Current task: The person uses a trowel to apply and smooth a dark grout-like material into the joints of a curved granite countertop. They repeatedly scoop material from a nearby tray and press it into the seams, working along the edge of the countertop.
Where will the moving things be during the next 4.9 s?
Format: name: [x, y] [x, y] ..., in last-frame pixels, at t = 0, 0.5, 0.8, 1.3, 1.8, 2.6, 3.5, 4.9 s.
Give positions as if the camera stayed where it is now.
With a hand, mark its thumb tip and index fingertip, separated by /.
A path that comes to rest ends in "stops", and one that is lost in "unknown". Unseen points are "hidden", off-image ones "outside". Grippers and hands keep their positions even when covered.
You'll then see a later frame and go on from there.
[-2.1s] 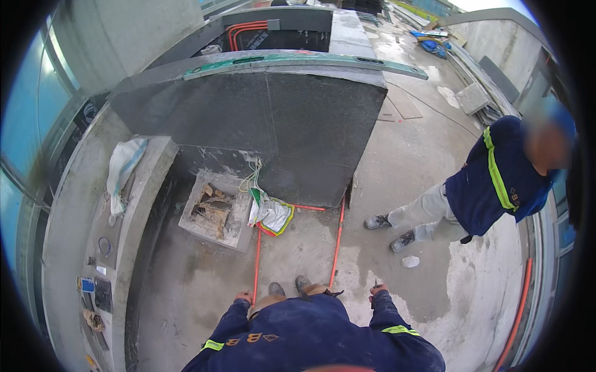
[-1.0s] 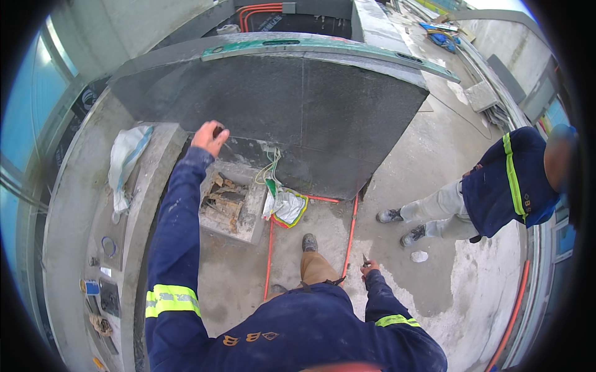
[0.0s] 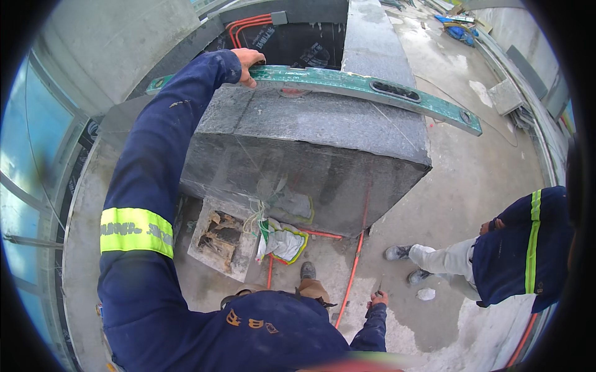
small metal trowel: [379, 291] [365, 306] [373, 290] [361, 295] [365, 286] [406, 171] [381, 164] [314, 265]
left hand: [251, 86]/[260, 62] [234, 85]/[253, 51] [184, 82]/[198, 41] [115, 195]/[104, 170] [226, 321]/[223, 319] [216, 326]/[213, 327] [218, 333]/[217, 335] [241, 359]/[238, 362]
right hand: [371, 295]/[378, 291] [358, 310]/[364, 305] [364, 295]/[371, 291] [352, 300]/[359, 294] [359, 284]/[372, 276] [402, 162]/[417, 157] [369, 162]/[385, 153] [310, 271]/[310, 267]

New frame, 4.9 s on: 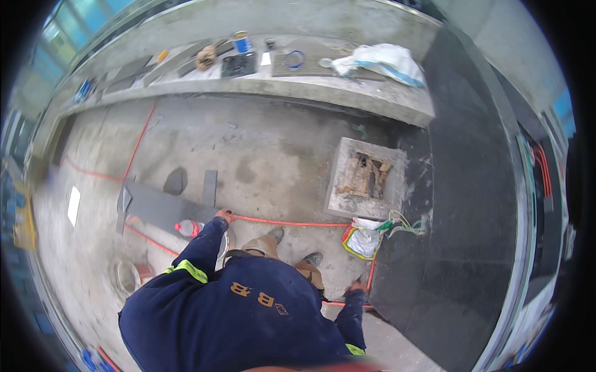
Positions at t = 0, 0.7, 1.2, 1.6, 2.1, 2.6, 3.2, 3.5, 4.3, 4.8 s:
small metal trowel: [358, 283] [358, 212] [306, 155] [264, 112] [242, 84] [241, 90] [226, 60] [233, 58] [334, 199] [397, 271]
left hand: [235, 217]/[228, 213] [205, 222]/[200, 220] [200, 180]/[198, 183] [189, 186]/[189, 191] [181, 131]/[179, 135] [182, 131]/[180, 135] [184, 137]/[183, 143] [204, 137]/[202, 140] [268, 138]/[267, 138] [359, 143]/[359, 141]
right hand: [352, 281]/[354, 278] [351, 215]/[356, 210] [312, 220]/[315, 221] [260, 118]/[262, 112] [235, 90]/[241, 86] [233, 96]/[239, 95] [224, 53]/[241, 56] [225, 58]/[248, 56] [334, 201]/[331, 199] [406, 266]/[391, 269]

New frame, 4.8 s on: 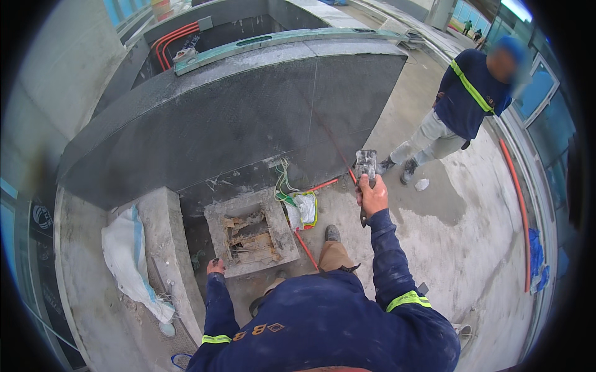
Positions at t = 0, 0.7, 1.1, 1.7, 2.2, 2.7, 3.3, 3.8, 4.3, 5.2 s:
small metal trowel: [366, 179] [348, 82] [348, 84] [340, 80] [339, 84] [327, 83] [366, 84] [344, 78] [325, 86] [350, 39]
left hand: [220, 259]/[217, 259] [267, 302]/[264, 304] [255, 278]/[250, 281] [261, 288]/[257, 291] [261, 289]/[258, 293] [261, 289]/[257, 292] [263, 280]/[260, 284] [262, 282]/[260, 286] [261, 286]/[258, 290] [269, 267]/[265, 270]
right hand: [362, 173]/[364, 184] [348, 76]/[346, 88] [348, 80]/[348, 92] [340, 77]/[343, 90] [337, 79]/[340, 94] [327, 78]/[329, 91] [369, 77]/[364, 78] [344, 71]/[340, 73] [326, 79]/[322, 83] [355, 41]/[348, 34]

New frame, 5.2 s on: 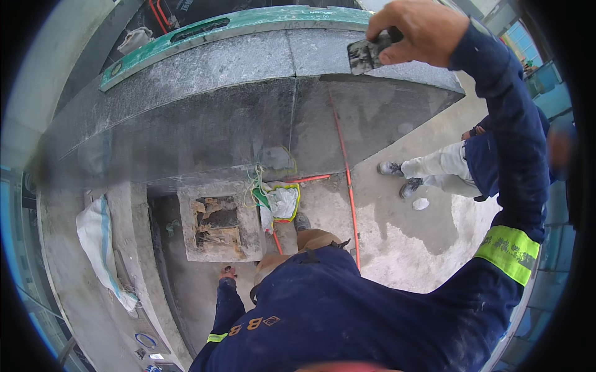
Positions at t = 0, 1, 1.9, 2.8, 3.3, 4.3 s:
small metal trowel: [380, 46] [392, 65] [401, 122] [315, 120] [309, 105] [292, 102]
left hand: [232, 265]/[229, 265] [231, 273]/[228, 273] [220, 273]/[217, 273] [219, 286]/[218, 288] [211, 295]/[208, 297] [214, 294]/[211, 296]
right hand: [389, 55]/[380, 34] [400, 66]/[407, 54] [420, 109]/[402, 103] [302, 133]/[317, 114] [288, 118]/[312, 98] [275, 116]/[294, 97]

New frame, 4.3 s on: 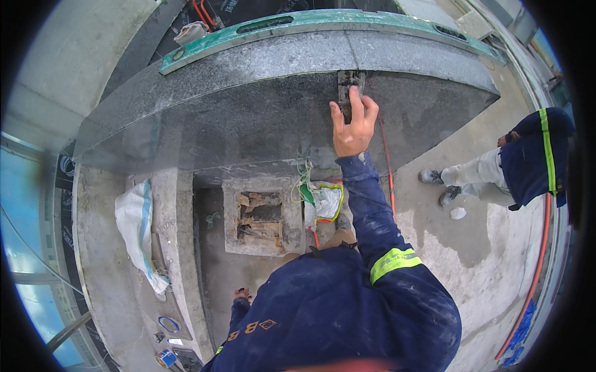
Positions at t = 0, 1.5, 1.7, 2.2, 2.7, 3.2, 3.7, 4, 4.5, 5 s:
small metal trowel: [351, 96] [355, 99] [352, 92] [375, 142] [360, 38] [383, 42] [365, 107] [361, 96] [360, 96] [370, 86]
left hand: [247, 286]/[244, 288] [242, 288]/[239, 289] [240, 290]/[237, 292] [246, 283]/[244, 284] [251, 281]/[249, 282] [257, 278]/[254, 279] [238, 282]/[236, 283] [233, 291]/[231, 293] [235, 292]/[232, 292] [238, 290]/[236, 291]
right hand: [334, 108]/[353, 91] [337, 111]/[358, 92] [334, 100]/[354, 82] [376, 117]/[384, 108] [373, 37]/[359, 34] [396, 47]/[387, 41] [346, 118]/[366, 101] [341, 107]/[360, 91] [342, 108]/[359, 92] [379, 105]/[374, 83]

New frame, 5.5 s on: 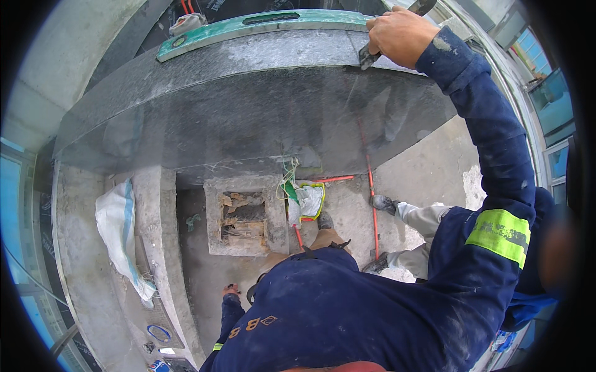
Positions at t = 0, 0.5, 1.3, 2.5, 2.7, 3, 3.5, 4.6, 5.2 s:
small metal trowel: [374, 51] [405, 86] [355, 90] [410, 114] [385, 114] [350, 113] [389, 100] [413, 127] [419, 114]
left hand: [236, 283]/[233, 285] [233, 286]/[229, 287] [218, 306]/[213, 307] [224, 293]/[220, 292] [228, 293]/[224, 293] [231, 291]/[227, 291] [229, 294]/[225, 294] [222, 295]/[218, 294] [229, 289]/[225, 289]
right hand: [388, 47]/[381, 48] [394, 103]/[405, 83] [333, 101]/[354, 87] [422, 99]/[415, 95] [396, 95]/[389, 92] [356, 92]/[353, 90] [377, 106]/[394, 95] [423, 117]/[421, 110] [425, 95]/[420, 91]

